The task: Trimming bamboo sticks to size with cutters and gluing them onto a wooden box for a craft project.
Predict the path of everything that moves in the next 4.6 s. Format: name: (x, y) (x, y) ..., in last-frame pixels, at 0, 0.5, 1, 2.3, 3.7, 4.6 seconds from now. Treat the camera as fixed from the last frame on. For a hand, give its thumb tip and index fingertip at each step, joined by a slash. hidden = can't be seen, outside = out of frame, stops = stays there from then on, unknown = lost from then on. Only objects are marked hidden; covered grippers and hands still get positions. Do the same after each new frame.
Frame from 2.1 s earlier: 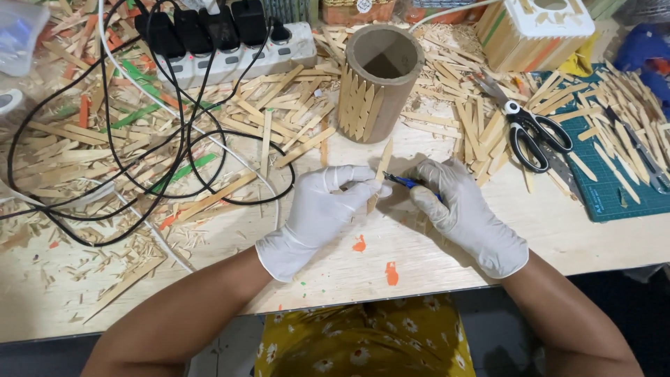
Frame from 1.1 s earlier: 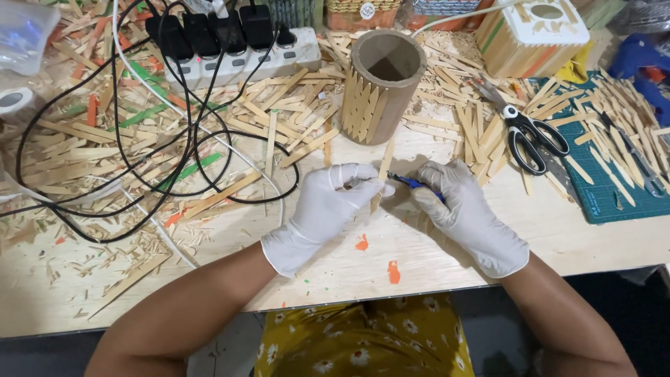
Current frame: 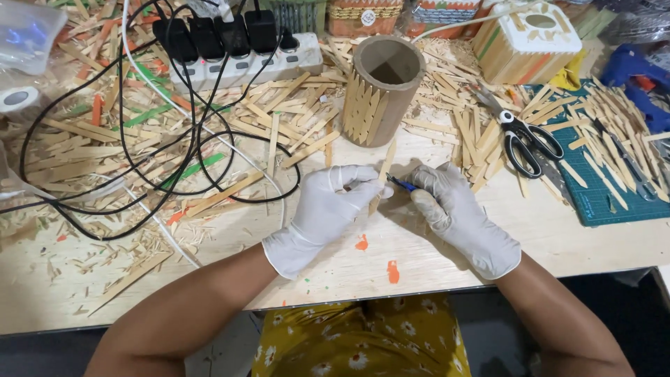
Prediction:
blue-handled cutters: (406, 185) (410, 189) (412, 192) (445, 183) (406, 184) (409, 186)
pointed notched bamboo stick: (382, 176) (383, 182) (383, 190) (393, 180) (381, 137) (384, 141)
left hand: (387, 183)/(385, 171) (386, 193)/(387, 184) (378, 201)/(384, 198) (383, 176)/(384, 147) (371, 175)/(370, 172) (380, 181)/(378, 171)
right hand: (414, 193)/(403, 187) (411, 202)/(408, 189) (417, 208)/(411, 181) (410, 180)/(415, 174) (395, 194)/(400, 176) (392, 197)/(402, 177)

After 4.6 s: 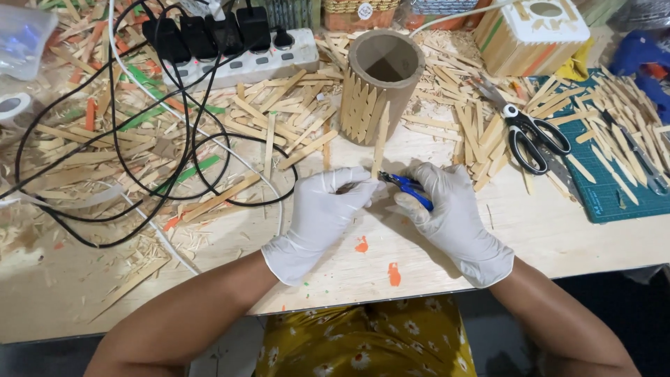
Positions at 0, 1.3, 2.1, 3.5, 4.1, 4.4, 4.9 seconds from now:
blue-handled cutters: (408, 186) (410, 188) (419, 171) (428, 187) (428, 187) (428, 190) (454, 169)
pointed notched bamboo stick: (381, 141) (388, 143) (386, 129) (400, 190) (386, 171) (391, 172) (411, 184)
left hand: (378, 183)/(375, 172) (381, 194)/(383, 194) (383, 181)/(383, 176) (394, 206)/(392, 196) (380, 183)/(376, 176) (382, 184)/(378, 166) (395, 196)/(395, 187)
right hand: (391, 198)/(402, 177) (397, 204)/(413, 177) (404, 197)/(427, 151) (398, 196)/(403, 184) (395, 195)/(406, 171) (396, 197)/(404, 177) (405, 176)/(414, 175)

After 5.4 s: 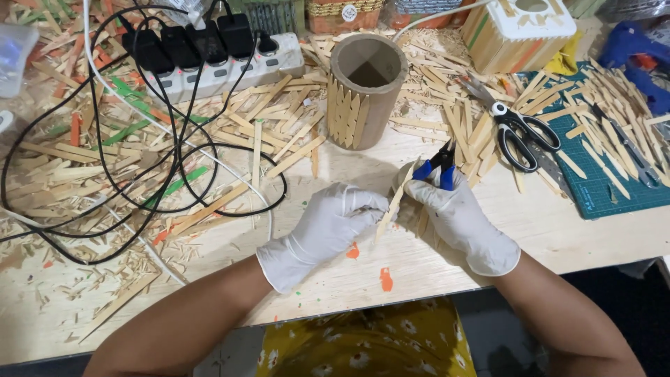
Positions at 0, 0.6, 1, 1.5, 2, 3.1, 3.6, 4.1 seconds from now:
blue-handled cutters: (439, 168) (444, 168) (417, 191) (395, 191) (399, 192) (400, 195) (402, 202) (405, 198)
pointed notched bamboo stick: (396, 199) (396, 198) (375, 175) (366, 169) (370, 176) (367, 182) (372, 191) (375, 191)
left hand: (381, 214)/(387, 204) (374, 189)/(376, 191) (375, 195)/(369, 184) (366, 188)/(355, 177) (372, 191)/(363, 180) (369, 194)/(362, 182) (365, 201)/(363, 195) (370, 200)/(365, 188)
right hand: (395, 179)/(403, 183) (390, 179)/(404, 180) (392, 192)/(397, 170) (376, 196)/(385, 179) (375, 198)/(388, 180) (375, 200)/(395, 186) (381, 209)/(401, 189) (385, 206)/(407, 183)

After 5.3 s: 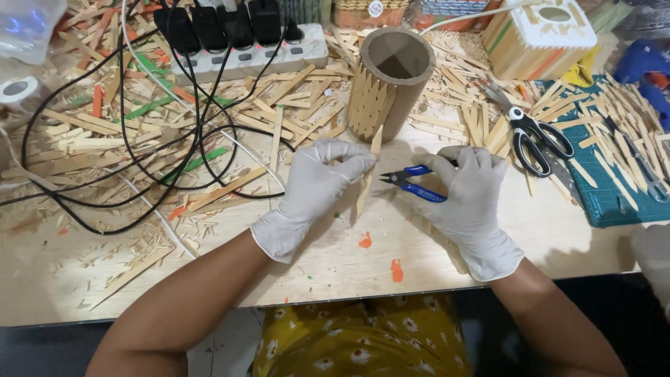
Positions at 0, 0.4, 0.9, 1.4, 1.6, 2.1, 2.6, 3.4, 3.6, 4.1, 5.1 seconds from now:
pointed notched bamboo stick: (370, 171) (372, 171) (377, 165) (384, 172) (384, 174) (383, 176) (379, 167) (385, 173) (386, 174) (388, 177) (381, 184)
left hand: (378, 161)/(373, 151) (375, 161)/(373, 148) (376, 167)/(374, 154) (381, 172)/(383, 159) (381, 174)/(382, 160) (379, 176)/(378, 160) (376, 172)/(375, 156) (379, 180)/(381, 170) (381, 184)/(384, 173) (384, 182)/(385, 168) (391, 182)/(389, 173)
right hand: (400, 189)/(421, 161) (399, 185)/(419, 156) (395, 196)/(407, 172) (389, 201)/(404, 176) (388, 205)/(401, 178) (388, 202)/(405, 181) (396, 200)/(406, 175) (401, 191)/(407, 179) (405, 189)/(406, 178) (394, 188)/(397, 180) (398, 194)/(403, 186)

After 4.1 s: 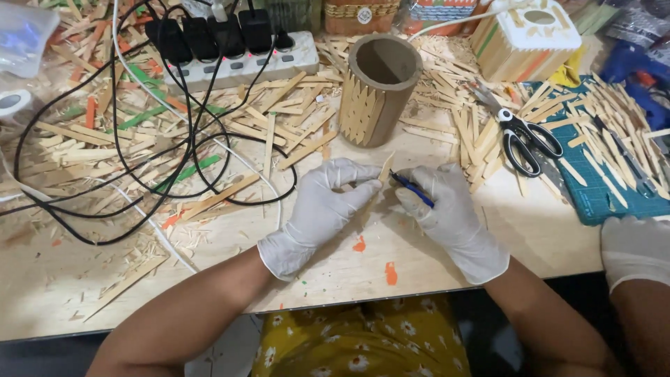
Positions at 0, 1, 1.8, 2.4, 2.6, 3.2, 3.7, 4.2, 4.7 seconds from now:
blue-handled cutters: (412, 188) (408, 190) (409, 193) (414, 199) (414, 203) (434, 175) (410, 179) (429, 185) (435, 183)
pointed notched bamboo stick: (380, 181) (373, 188) (377, 204) (378, 213) (374, 227) (374, 203) (368, 179) (374, 190) (392, 167)
left hand: (376, 186)/(377, 172) (383, 186)/(381, 177) (384, 198)/(382, 191) (387, 199)/(385, 185) (385, 217)/(389, 202) (385, 198)/(384, 186) (372, 181)/(371, 178) (378, 192)/(378, 193) (387, 190)/(383, 175)
right hand: (386, 192)/(390, 184) (391, 197)/(395, 190) (392, 204)/(402, 185) (399, 205)/(412, 184) (397, 210)/(410, 183) (404, 179)/(412, 169) (408, 190)/(419, 159) (398, 195)/(409, 177) (397, 188)/(406, 183)

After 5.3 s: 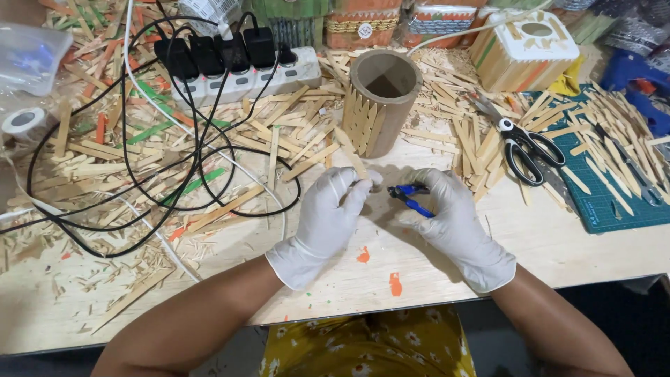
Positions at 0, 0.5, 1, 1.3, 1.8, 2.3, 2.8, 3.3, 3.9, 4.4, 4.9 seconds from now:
blue-handled cutters: (410, 196) (410, 198) (409, 202) (410, 203) (411, 203) (414, 212) (437, 170) (432, 177) (461, 163) (465, 170) (465, 170)
pointed notched bamboo stick: (354, 160) (386, 167) (386, 174) (387, 175) (386, 176) (388, 185) (392, 180) (380, 169) (391, 175) (406, 194) (404, 191)
left hand: (374, 180)/(363, 195) (380, 193)/(372, 205) (381, 198)/(378, 206) (383, 201)/(381, 210) (377, 196)/(376, 192) (385, 210)/(383, 202) (383, 201)/(380, 193) (375, 196)/(376, 186) (378, 196)/(380, 188) (384, 215)/(389, 209) (385, 213)/(389, 208)
right hand: (388, 219)/(401, 181) (395, 211)/(404, 186) (391, 212)/(398, 191) (394, 212)/(400, 193) (394, 211)/(406, 195) (395, 226)/(406, 197) (421, 187)/(440, 157) (446, 179)/(443, 162) (442, 174)/(483, 141) (408, 189)/(415, 189) (395, 195)/(400, 200)

